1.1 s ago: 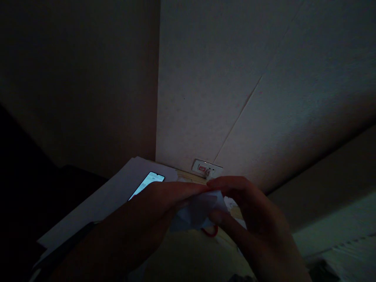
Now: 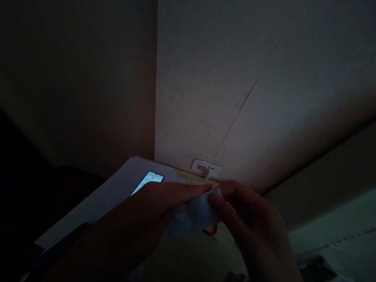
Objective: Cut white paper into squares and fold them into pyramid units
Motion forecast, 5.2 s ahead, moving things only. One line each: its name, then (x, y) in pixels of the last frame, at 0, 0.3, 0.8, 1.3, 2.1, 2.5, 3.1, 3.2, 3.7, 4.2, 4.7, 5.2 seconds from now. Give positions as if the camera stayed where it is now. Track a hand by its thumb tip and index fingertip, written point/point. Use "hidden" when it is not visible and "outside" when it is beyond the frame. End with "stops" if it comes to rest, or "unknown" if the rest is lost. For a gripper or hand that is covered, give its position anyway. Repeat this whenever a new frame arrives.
folded white paper square: (195, 214) (205, 209) (201, 200) (195, 211) (201, 205) (199, 204) (197, 187) (200, 188) (200, 182) (203, 184) (186, 172) (186, 175)
left hand: (215, 209)/(229, 225) (198, 212)/(215, 191) (194, 199)/(193, 193) (195, 208)/(199, 196) (195, 198)/(198, 192) (191, 200)/(196, 191) (185, 190)/(180, 197) (183, 187)/(179, 195) (188, 188)/(185, 194) (188, 192)/(189, 199) (189, 192)/(187, 180) (191, 199)/(188, 195)
right hand: (209, 193)/(205, 209) (224, 189)/(222, 207) (222, 194)/(218, 205) (220, 197)/(212, 210) (198, 210)/(198, 203) (212, 197)/(210, 203) (233, 192)/(236, 198) (230, 197)/(228, 205) (214, 198)/(209, 202) (209, 196)/(205, 205) (209, 198)/(208, 196) (213, 200)/(210, 203)

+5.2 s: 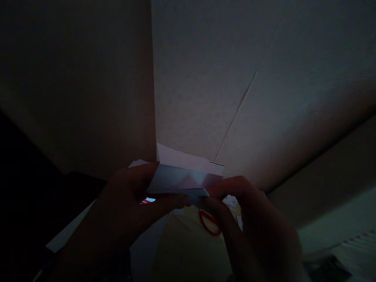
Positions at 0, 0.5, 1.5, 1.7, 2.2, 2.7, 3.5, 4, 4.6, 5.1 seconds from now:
folded white paper square: (184, 174) (187, 177) (186, 171) (198, 167) (219, 165) (186, 191) (183, 186) (187, 201) (185, 200) (196, 182)
left hand: (189, 197)/(186, 192) (190, 197)/(186, 195) (184, 192)/(183, 179) (186, 188)/(187, 182) (197, 187)/(204, 163) (190, 199)/(197, 182) (198, 186)/(194, 179) (192, 189)/(203, 193) (192, 200)/(202, 197) (192, 188)/(185, 173)
right hand: (210, 196)/(207, 199) (209, 193)/(206, 199) (214, 197)/(218, 185) (212, 198)/(219, 180) (207, 195)/(205, 179) (220, 190)/(232, 164) (212, 204)/(199, 193) (206, 206)/(197, 196) (209, 205)/(201, 187) (209, 196)/(203, 196)

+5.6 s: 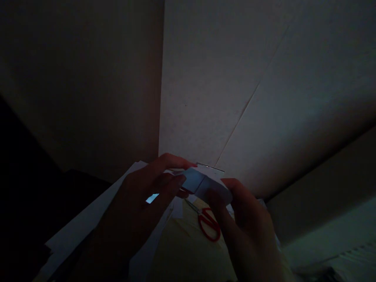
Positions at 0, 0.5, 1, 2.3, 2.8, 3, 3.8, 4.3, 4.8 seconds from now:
folded white paper square: (204, 183) (202, 182) (197, 186) (204, 190) (202, 190) (196, 191) (199, 203) (194, 204) (194, 197)
left hand: (189, 174)/(195, 173) (198, 187)/(194, 178) (179, 171)/(190, 178) (192, 197)/(200, 187) (196, 199)/(202, 181) (191, 184)/(199, 185) (196, 200)/(202, 193) (193, 194)/(194, 208) (190, 191)/(187, 212)
right hand: (210, 192)/(204, 193) (211, 194)/(204, 189) (215, 200)/(207, 192) (211, 197)/(208, 199) (206, 199)/(209, 173) (206, 202)/(203, 183) (208, 191)/(206, 198) (202, 195)/(199, 198) (200, 195)/(196, 206)

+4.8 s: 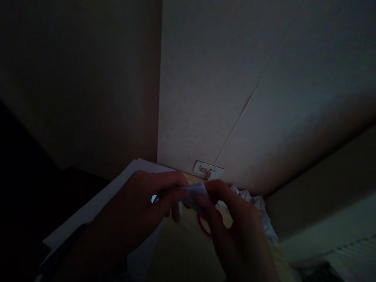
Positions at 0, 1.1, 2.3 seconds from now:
folded white paper square: (194, 196) (194, 192) (198, 206)
left hand: (190, 189)/(187, 211) (189, 184)/(193, 190) (194, 192)/(205, 195)
right hand: (200, 193)/(197, 204) (212, 189)/(209, 209) (208, 192)/(215, 189)

